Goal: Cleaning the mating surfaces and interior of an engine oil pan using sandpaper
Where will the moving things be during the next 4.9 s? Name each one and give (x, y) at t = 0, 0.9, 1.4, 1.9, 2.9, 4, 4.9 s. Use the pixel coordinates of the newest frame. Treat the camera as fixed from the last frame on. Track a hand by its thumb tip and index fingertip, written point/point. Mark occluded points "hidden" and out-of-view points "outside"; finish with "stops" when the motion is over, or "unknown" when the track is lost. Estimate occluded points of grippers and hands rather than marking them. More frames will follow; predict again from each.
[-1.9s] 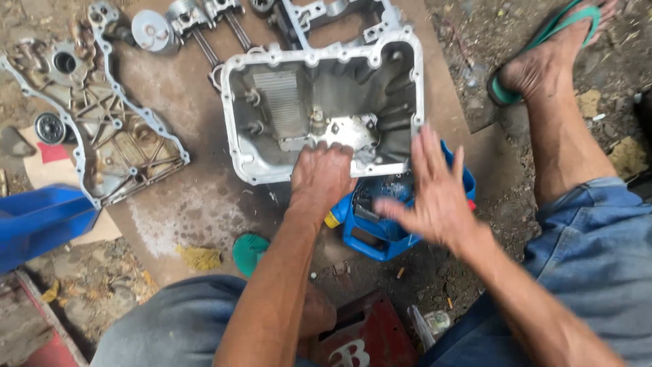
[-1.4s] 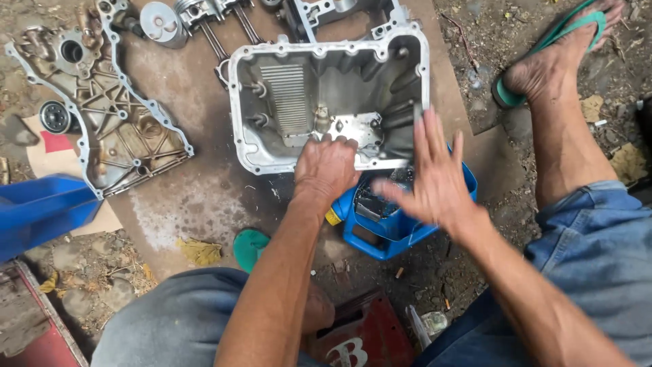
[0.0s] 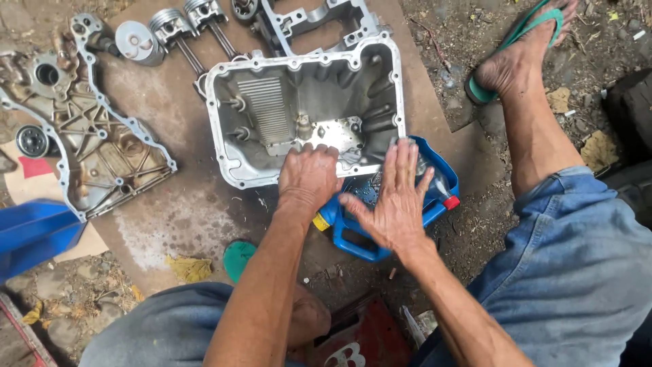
right hand: (337, 198)/(392, 142) (335, 222)/(390, 159) (320, 233)/(382, 168) (336, 193)/(392, 127) (347, 136)/(381, 57) (349, 154)/(384, 76) (413, 151)/(417, 145)

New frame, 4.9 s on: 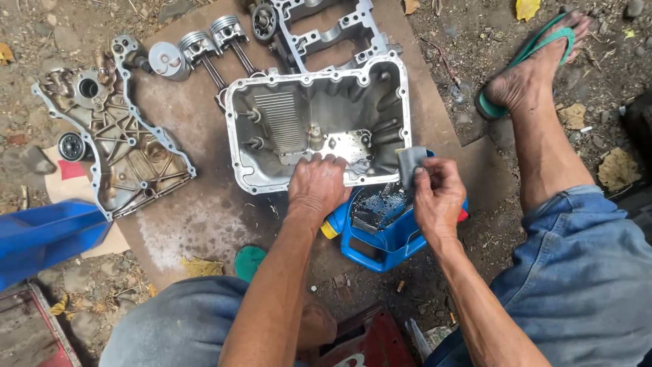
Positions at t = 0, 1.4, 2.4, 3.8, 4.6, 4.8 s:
folded gray sandpaper: (411, 165) (400, 156) (393, 179) (363, 183) (393, 178) (359, 189)
right hand: (421, 168)/(425, 163) (409, 150)/(407, 142) (397, 176)/(395, 171) (366, 184)/(362, 184) (395, 180)/(391, 177) (359, 192)/(356, 191)

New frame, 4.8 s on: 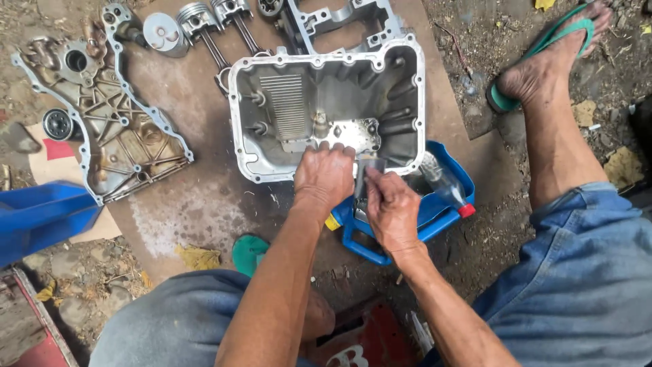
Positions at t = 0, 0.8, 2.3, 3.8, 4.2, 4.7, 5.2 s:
folded gray sandpaper: (368, 174) (404, 167) (421, 161) (421, 114) (425, 75) (422, 97) (424, 108)
right hand: (368, 177)/(364, 176) (406, 169)/(403, 173) (418, 165)/(416, 159) (418, 120)/(415, 114) (423, 82)/(421, 75) (423, 103)/(421, 95) (425, 112)/(422, 113)

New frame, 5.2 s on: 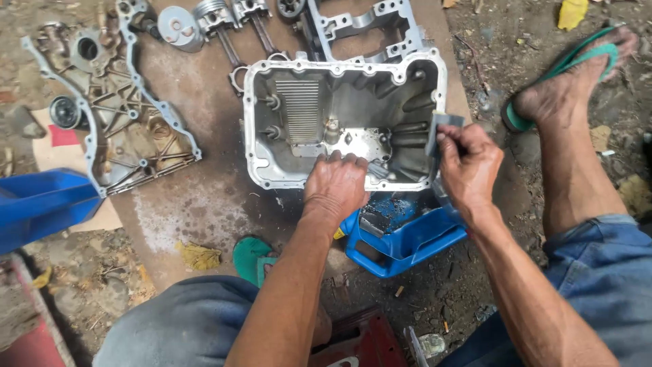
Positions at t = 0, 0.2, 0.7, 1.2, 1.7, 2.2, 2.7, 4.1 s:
folded gray sandpaper: (443, 131) (447, 65) (448, 62) (447, 101) (443, 137) (434, 175) (394, 188) (386, 188)
left hand: (360, 189)/(349, 170) (360, 192)/(351, 173) (359, 190)/(354, 168) (362, 192)/(356, 168) (360, 188)/(355, 166) (355, 186)/(351, 167) (361, 181)/(355, 169) (362, 175)/(360, 170)
right hand: (444, 134)/(440, 135) (451, 70)/(445, 62) (443, 65)/(442, 60) (443, 103)/(442, 101) (436, 136)/(438, 136) (434, 179)/(431, 175) (395, 192)/(391, 188) (384, 193)/(381, 187)

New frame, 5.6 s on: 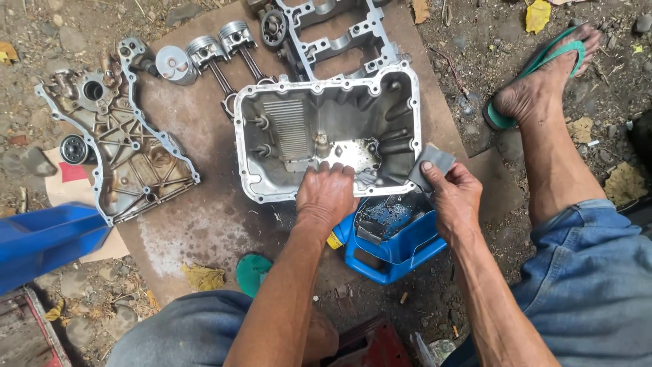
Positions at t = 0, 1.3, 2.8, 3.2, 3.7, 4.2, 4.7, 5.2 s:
folded gray sandpaper: (431, 167) (418, 91) (407, 55) (419, 71) (415, 71) (415, 75) (420, 158) (422, 168)
right hand: (424, 161)/(434, 166) (411, 86)/(429, 99) (408, 55)/(427, 61) (419, 75)/(438, 81) (407, 64)/(426, 77) (404, 69)/(426, 82) (411, 153)/(430, 167) (411, 167)/(431, 179)

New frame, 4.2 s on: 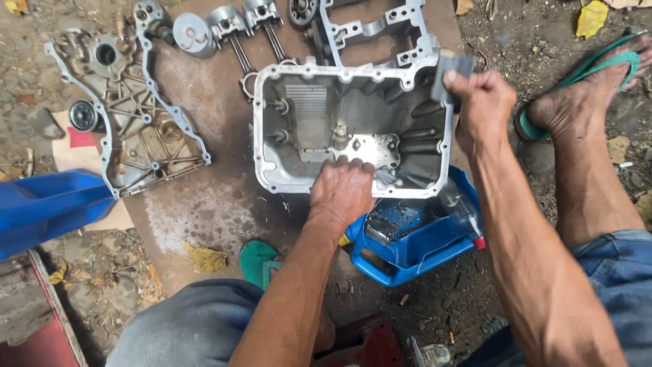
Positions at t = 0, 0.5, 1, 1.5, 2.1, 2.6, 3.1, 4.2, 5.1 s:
aluminum engine oil pan: (352, 129) (351, 126) (350, 123) (352, 135) (353, 131) (335, 139) (330, 133) (368, 181) (403, 140)
folded gray sandpaper: (452, 77) (447, 167) (448, 178) (498, 121) (435, 92) (462, 163) (420, 210) (426, 214) (427, 229)
left hand: (366, 194)/(362, 174) (365, 188)/(361, 171) (366, 184)/(360, 166) (405, 221)/(394, 208) (365, 177)/(325, 171) (306, 172)/(287, 153) (296, 154)/(274, 145) (324, 168)/(318, 151) (326, 149)/(314, 129)
right hand: (442, 70)/(464, 86) (437, 161)/(456, 179) (435, 176)/(455, 190) (495, 118)/(510, 138) (440, 86)/(449, 100) (458, 160)/(474, 166) (419, 202)/(427, 208) (437, 201)/(432, 207) (430, 220)/(434, 227)

